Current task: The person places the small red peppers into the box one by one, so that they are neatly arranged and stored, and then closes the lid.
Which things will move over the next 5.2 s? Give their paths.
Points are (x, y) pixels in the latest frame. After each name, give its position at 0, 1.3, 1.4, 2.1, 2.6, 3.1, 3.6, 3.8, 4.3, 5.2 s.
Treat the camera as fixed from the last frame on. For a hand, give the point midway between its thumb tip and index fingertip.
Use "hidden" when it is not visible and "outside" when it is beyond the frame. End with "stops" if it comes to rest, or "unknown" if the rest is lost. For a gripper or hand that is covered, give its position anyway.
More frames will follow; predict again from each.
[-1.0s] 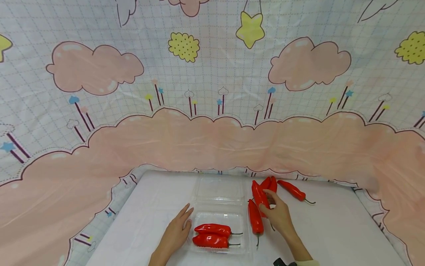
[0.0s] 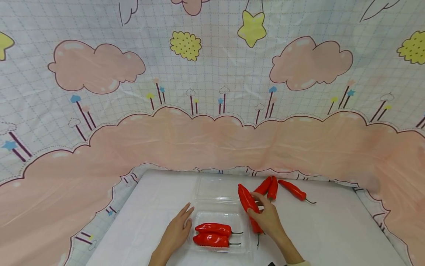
red pepper: (248, 201) (230, 207) (228, 208) (221, 211) (218, 213) (217, 214) (216, 215) stops
right hand: (244, 201) (227, 208) (226, 209) (221, 213) (217, 214) (216, 214) (216, 216) (216, 217) (215, 215) (223, 203)

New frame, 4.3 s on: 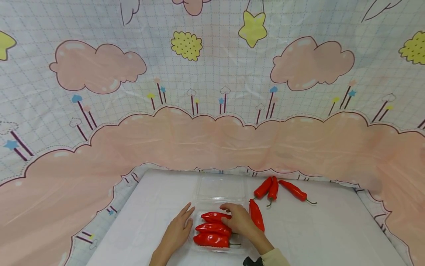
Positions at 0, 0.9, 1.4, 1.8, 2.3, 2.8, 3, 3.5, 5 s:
right hand: (216, 215) (223, 203) (230, 196) (241, 192) (253, 188) (262, 188) (266, 187) (273, 185) (291, 186)

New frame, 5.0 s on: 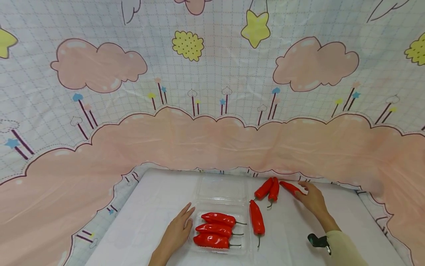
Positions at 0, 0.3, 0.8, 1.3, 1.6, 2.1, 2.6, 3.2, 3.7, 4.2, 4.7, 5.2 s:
red pepper: (293, 190) (293, 190) (294, 190) (294, 191) (294, 192) (295, 192) (293, 190) (286, 187) (280, 188) (272, 192) (266, 195) (261, 199)
right hand: (292, 188) (293, 191) (295, 194) (295, 196) (294, 196) (296, 196) (293, 194) (286, 191) (280, 192) (272, 195) (267, 199) (262, 203)

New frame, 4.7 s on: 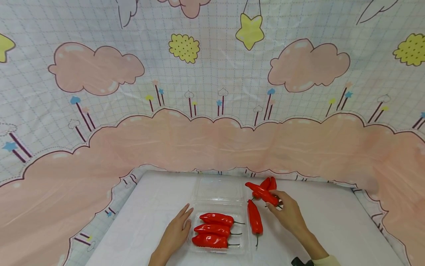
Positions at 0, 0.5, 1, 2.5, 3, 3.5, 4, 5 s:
red pepper: (263, 194) (258, 197) (252, 201) (228, 206) (221, 209) stops
right hand: (264, 198) (259, 202) (253, 205) (229, 210) (223, 212) (220, 212) (220, 213) (230, 203)

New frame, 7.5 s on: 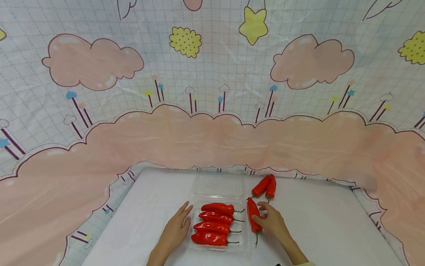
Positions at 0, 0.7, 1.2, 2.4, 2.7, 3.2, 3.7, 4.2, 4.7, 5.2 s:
red pepper: (254, 216) (255, 215) (256, 215) (258, 209) (258, 208) (255, 207) (249, 206) (242, 206) (235, 206) (225, 209)
right hand: (251, 211) (250, 213) (251, 213) (255, 207) (254, 206) (251, 206) (245, 207) (238, 208) (231, 208) (223, 212)

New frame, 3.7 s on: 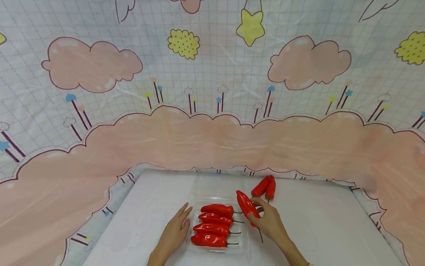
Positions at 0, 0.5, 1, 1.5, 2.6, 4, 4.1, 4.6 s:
red pepper: (248, 207) (240, 207) (234, 207) (224, 210) (215, 216) stops
right hand: (244, 208) (237, 209) (230, 209) (222, 212) (215, 218) (217, 211) (218, 210) (225, 201)

